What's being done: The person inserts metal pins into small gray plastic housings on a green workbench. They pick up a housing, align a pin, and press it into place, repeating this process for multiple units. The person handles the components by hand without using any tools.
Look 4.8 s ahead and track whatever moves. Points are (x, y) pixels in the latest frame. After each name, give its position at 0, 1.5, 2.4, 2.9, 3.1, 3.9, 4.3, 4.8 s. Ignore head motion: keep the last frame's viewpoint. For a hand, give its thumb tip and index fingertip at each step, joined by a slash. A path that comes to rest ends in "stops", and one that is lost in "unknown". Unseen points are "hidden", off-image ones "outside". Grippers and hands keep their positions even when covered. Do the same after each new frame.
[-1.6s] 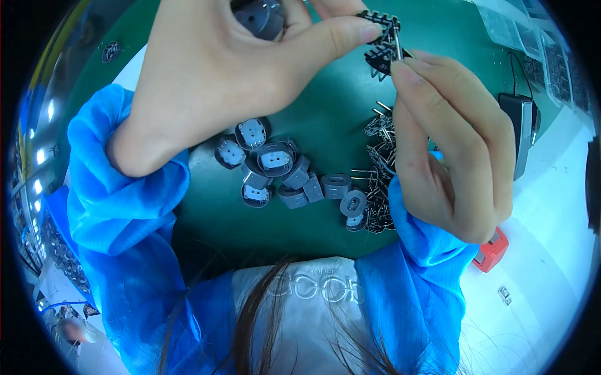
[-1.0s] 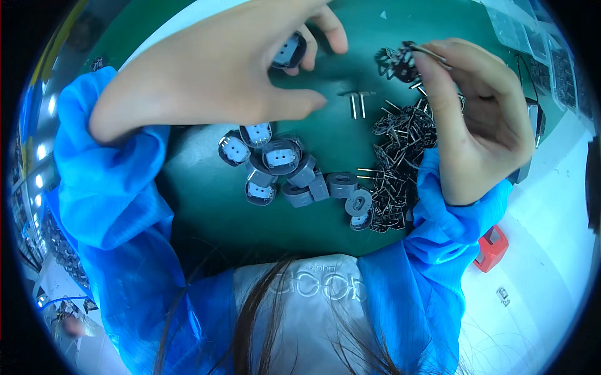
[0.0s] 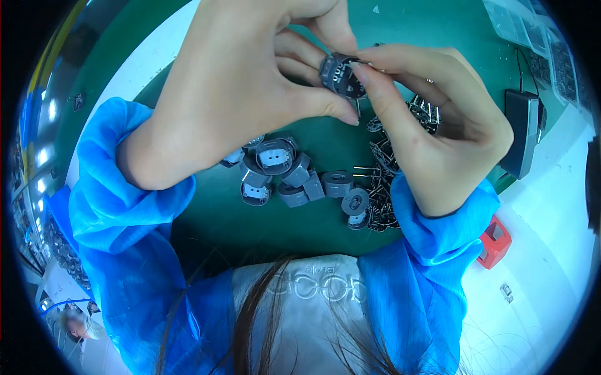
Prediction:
gray plastic housing: (340, 74) hidden (145, 24) (145, 24) (145, 24) (145, 24) (145, 24) hidden
gray plastic housing: (241, 134) (241, 134) (291, 67) (334, 78) (323, 59) (337, 73) (338, 76) (328, 57)
black two-pin insert: hidden (386, 68) (372, 72) (355, 78) (355, 77) (356, 73) (354, 73) (340, 62)
left hand: (336, 114)/(333, 62) (218, 117)/(255, 107) (277, 90)/(303, 49) (321, 108)/(329, 63) (335, 94)/(338, 38) (329, 103)/(335, 63) (329, 100)/(338, 64) (328, 82)/(344, 39)
right hand: (366, 76)/(370, 47) (393, 63)/(368, 42) (343, 89)/(332, 43) (368, 73)/(346, 48) (390, 63)/(364, 44) (375, 63)/(379, 45) (368, 61)/(374, 46) (343, 65)/(353, 23)

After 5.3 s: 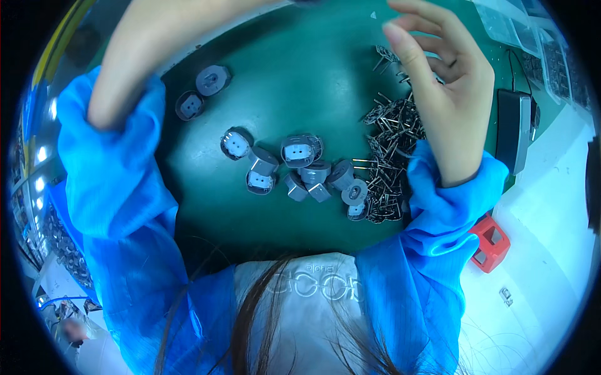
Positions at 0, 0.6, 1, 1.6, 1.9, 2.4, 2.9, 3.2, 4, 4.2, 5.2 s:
gray plastic housing: (272, 23) (206, 7) (174, 4) (174, 4) (174, 4) (174, 4) (174, 4) (174, 4) hidden hidden hidden
gray plastic housing: (213, 80) (213, 80) (327, 42) (343, 65) (351, 73) (349, 56) (357, 80) (342, 66) (211, 4) outside outside
gray plastic housing: (191, 105) (195, 101) (260, 111) (260, 111) (260, 111) (260, 111) (260, 111) (260, 111) (260, 111) (260, 111) (345, 80)
black two-pin insert: (387, 56) (391, 51) (434, 25) (395, 28) (375, 47) (390, 62) (362, 78) (346, 68) hidden hidden hidden
black two-pin insert: hidden hidden hidden hidden hidden hidden hidden hidden (414, 72) (428, 55) (355, 76)
left hand: outside (225, 96)/(226, 41) (318, 60)/(327, 20) (331, 93)/(346, 33) (334, 99)/(352, 31) (323, 76)/(343, 27) (323, 91)/(346, 54) (306, 77)/(335, 50) outside (244, 73)/(275, 37) (323, 94)/(335, 61)
right hand: (379, 48)/(386, 20) (377, 54)/(394, 36) (420, 43)/(425, 20) (394, 57)/(377, 33) (361, 69)/(364, 39) (384, 57)/(386, 25) (371, 64)/(373, 51) (351, 66)/(348, 10) (414, 76)/(424, 41) (422, 61)/(416, 26) (359, 66)/(365, 53)

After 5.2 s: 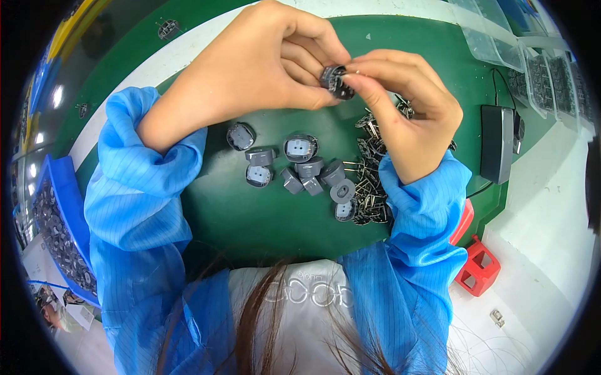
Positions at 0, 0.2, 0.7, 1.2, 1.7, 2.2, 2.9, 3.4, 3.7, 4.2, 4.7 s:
gray plastic housing: (335, 82) (341, 84) (346, 88) (349, 81) (344, 84) (341, 74) (233, 22) (187, 11) stops
gray plastic housing: (300, 148) (300, 148) (300, 148) (300, 148) (300, 148) (300, 148) (300, 148) (313, 80) (319, 72) (348, 75) (348, 83)
black two-pin insert: (345, 83) (347, 86) (355, 91) (359, 84) (353, 83) (348, 83) hidden hidden hidden hidden hidden
black two-pin insert: hidden hidden hidden hidden hidden hidden (412, 78) (379, 82) (361, 79) (362, 79) (356, 86)
left hand: (317, 100)/(329, 72) (320, 104)/(331, 74) (322, 106)/(336, 73) (327, 96)/(342, 62) (326, 95)/(339, 69) (325, 79)/(342, 53) (268, 78)/(299, 47) (310, 108)/(324, 84) (316, 99)/(328, 71) (327, 100)/(340, 59) (325, 101)/(336, 65)
right hand: (348, 75)/(354, 64) (347, 78)/(354, 66) (362, 80)/(363, 68) (369, 72)/(372, 57) (359, 73)/(362, 59) (341, 78)/(338, 44) (416, 66)/(422, 67) (381, 78)/(361, 53) (364, 85)/(349, 57) (368, 77)/(370, 60) (367, 75)/(368, 63)

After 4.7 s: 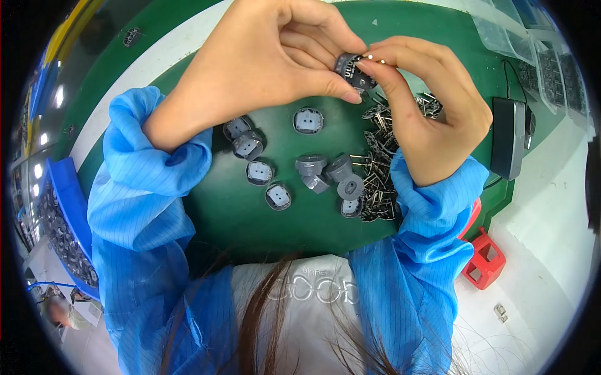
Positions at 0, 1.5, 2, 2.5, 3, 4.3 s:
gray plastic housing: (353, 71) (357, 41) (362, 51) (372, 45) (366, 63) (301, 4)
black two-pin insert: (362, 74) (360, 53) (367, 67) (379, 48) (376, 67) hidden
left hand: (328, 91)/(340, 52) (338, 58)/(362, 28) (334, 58)/(350, 40) (373, 83)/(376, 19) (346, 80)/(365, 37) (283, 14)/outside
right hand: (373, 63)/(374, 49) (363, 61)/(366, 31) (369, 64)/(379, 43) (387, 50)/(383, 14) (372, 59)/(344, 28) (349, 94)/(358, 49)

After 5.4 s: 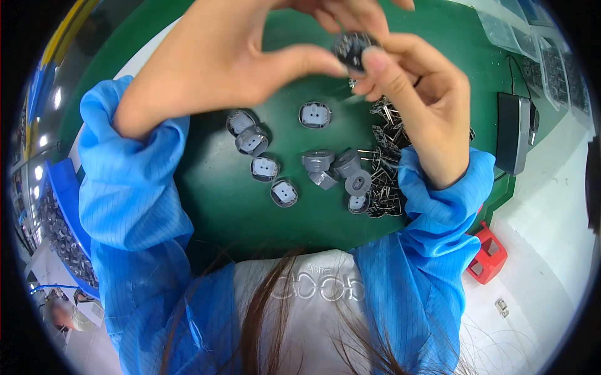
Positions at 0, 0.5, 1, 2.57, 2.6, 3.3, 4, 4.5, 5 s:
gray plastic housing: (315, 115) (315, 115) (313, 65) (342, 73) (342, 73) (347, 80) (346, 82) (350, 80) (345, 55)
black two-pin insert: hidden (386, 57) (369, 51) (353, 75) (353, 74) (359, 83) (359, 87) (361, 86) (354, 69)
left hand: (323, 55)/outside (262, 45)/outside (307, 92)/(328, 41) (322, 93)/(334, 58) (321, 92)/(334, 57) (318, 102)/(331, 65) (319, 109)/(332, 69) (326, 104)/(337, 71) (330, 86)/(343, 47)
right hand: (360, 59)/(348, 46) (371, 66)/(382, 44) (368, 64)/(377, 51) (366, 64)/(365, 50) (365, 63)/(365, 50) (374, 68)/(370, 54) (379, 71)/(375, 60) (377, 67)/(369, 54) (356, 73)/(353, 44)

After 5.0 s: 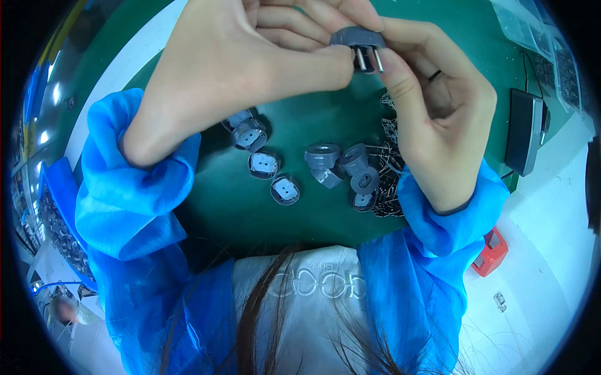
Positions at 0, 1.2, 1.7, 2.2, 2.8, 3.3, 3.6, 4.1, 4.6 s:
gray plastic housing: (357, 39) hidden (140, 7) (140, 7) (140, 7) (140, 7) (140, 7) hidden hidden
gray plastic housing: (322, 155) (329, 100) (343, 33) (345, 49) (356, 68) (365, 67) (359, 57) hidden hidden
black two-pin insert: hidden (390, 63) (378, 26) (355, 53) (359, 62) (366, 62) (360, 66) hidden hidden
black two-pin insert: hidden hidden hidden hidden hidden hidden hidden (401, 40) (409, 30)
left hand: (337, 75)/(352, 30) (312, 103)/(327, 79) (335, 68)/(352, 26) (342, 82)/(375, 32) (343, 90)/(352, 49) (323, 71)/(336, 40) (330, 80)/(356, 43) outside (237, 9)/outside
right hand: (367, 61)/(363, 27) (392, 65)/(391, 47) (385, 32)/(394, 12) (356, 56)/(355, 27) (364, 53)/(375, 38) (376, 51)/(379, 26) (352, 69)/(351, 22) (386, 40)/(398, 25) (411, 32)/(398, 7)

